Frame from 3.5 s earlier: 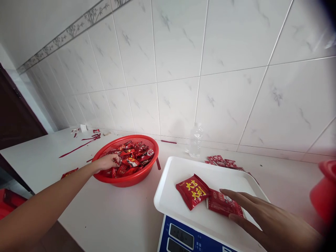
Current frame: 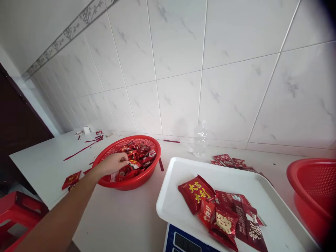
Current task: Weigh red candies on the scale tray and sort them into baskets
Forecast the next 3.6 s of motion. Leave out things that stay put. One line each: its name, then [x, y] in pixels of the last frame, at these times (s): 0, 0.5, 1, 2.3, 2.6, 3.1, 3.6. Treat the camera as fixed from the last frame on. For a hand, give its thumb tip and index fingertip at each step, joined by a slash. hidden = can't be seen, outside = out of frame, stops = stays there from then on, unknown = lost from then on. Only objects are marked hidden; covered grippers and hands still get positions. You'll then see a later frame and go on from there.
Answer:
red packet with large yellow characters: [196, 193] [196, 193] [196, 193] [196, 193] [196, 193] [196, 193] [187, 187]
dark red flat packet: [231, 201] [231, 201] [231, 201] [243, 211] [314, 205] hidden hidden
red candy with round white label: hidden hidden [179, 178] [209, 189] [209, 189] [209, 189] hidden
left hand: [132, 162]/[130, 164] [128, 163]/[127, 161] [178, 167]/[178, 167] [167, 153]/[166, 145] [160, 157]/[159, 149] [156, 160]/[154, 150] [151, 161]/[150, 153]

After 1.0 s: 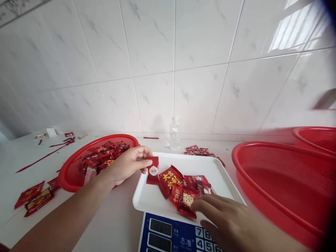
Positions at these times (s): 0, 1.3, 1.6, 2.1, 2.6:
dark red flat packet: [194, 182] [204, 188] [243, 174] hidden hidden
red candy with round white label: [153, 170] [178, 176] [178, 176] [178, 176] hidden
left hand: [152, 160]/[152, 161] [138, 148]/[137, 141] [130, 152]/[129, 144] [125, 155]/[122, 145] [120, 156]/[118, 148]
right hand: [206, 213]/[195, 218] [199, 179]/[200, 176] [238, 158]/[242, 162] [176, 206]/[173, 170] [159, 189]/[160, 175]

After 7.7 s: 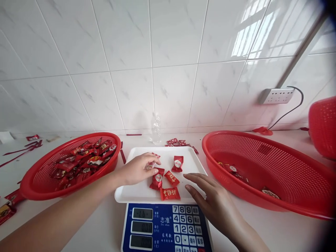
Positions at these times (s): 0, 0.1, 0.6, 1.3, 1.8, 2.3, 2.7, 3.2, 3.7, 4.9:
red candy with round white label: [178, 164] [178, 164] [178, 164] [184, 165] [171, 172] [167, 176] stops
small orange-red candy with gold lettering: [170, 194] [170, 194] [170, 194] [170, 194] [170, 194] [170, 194] [173, 194] [173, 183] [175, 188] [175, 188]
long pink and white candy: [153, 160] [157, 155] hidden hidden hidden [158, 155] [158, 157] [156, 159] [151, 160] [151, 160]
left hand: [157, 171]/[162, 167] [155, 173]/[164, 167] [156, 165]/[168, 164] [190, 167]/[188, 164] [176, 169]/[175, 168] [188, 195]/[177, 156] [182, 193]/[178, 168] [179, 181]/[174, 162] [109, 157]/[107, 156] [75, 185]/[76, 181]
right hand: [190, 184]/[182, 178] [189, 185]/[181, 179] [189, 186]/[180, 180] [196, 176]/[195, 163] [192, 179]/[186, 176] [188, 185]/[182, 177] [183, 191]/[178, 178] [185, 189]/[180, 178] [188, 190]/[183, 178] [186, 192]/[182, 183]

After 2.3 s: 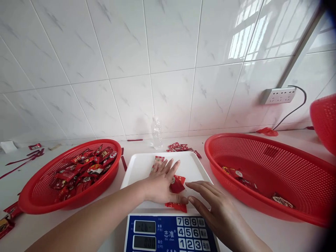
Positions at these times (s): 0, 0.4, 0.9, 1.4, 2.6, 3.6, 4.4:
small orange-red candy with gold lettering: [177, 206] [175, 206] [175, 193] [178, 199] stops
long pink and white candy: [158, 164] [158, 166] [155, 169] [151, 170] stops
small orange-red candy with gold lettering: hidden hidden hidden hidden hidden [145, 173] [155, 183]
left hand: [192, 206]/[179, 162] [185, 204]/[180, 175] [182, 190]/[176, 168] [109, 165]/[108, 163] [75, 195]/[76, 192] [142, 168]/[145, 163] [118, 161]/[121, 163]
right hand: [192, 194]/[184, 186] [186, 202]/[180, 186] [189, 199]/[183, 186] [192, 200]/[186, 187] [190, 203]/[186, 191] [191, 198]/[185, 189] [195, 200]/[188, 190]

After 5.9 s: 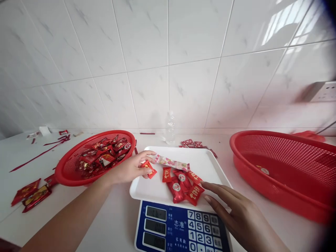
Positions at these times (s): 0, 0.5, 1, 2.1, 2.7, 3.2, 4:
long pink and white candy: [172, 163] [172, 163] [172, 163] [171, 163] [251, 161] [322, 218] hidden
small orange-red candy with gold lettering: [149, 169] [161, 176] [156, 176] stops
left hand: [151, 169]/[156, 156] [165, 175]/[167, 165] [135, 171]/[139, 168] [132, 171]/[140, 169] [129, 172]/[139, 171] [130, 169]/[138, 169] [134, 172]/[142, 173]
right hand: [210, 192]/[200, 184] [210, 192]/[199, 183] [201, 189]/[184, 178] [181, 173]/[180, 163] [256, 160]/[273, 173] [164, 179]/[161, 170] unknown

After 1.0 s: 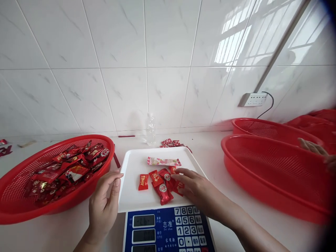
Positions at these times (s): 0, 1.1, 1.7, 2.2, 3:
long pink and white candy: [164, 162] [157, 165] [220, 154] [263, 189] hidden
left hand: [117, 181]/[122, 177] [113, 182]/[123, 178] [110, 185]/[122, 180] [111, 180]/[121, 178] [116, 183]/[125, 181]
right hand: [183, 186]/[169, 178] [165, 174]/[163, 163] [221, 153]/[231, 161] [149, 183]/[145, 174] unknown

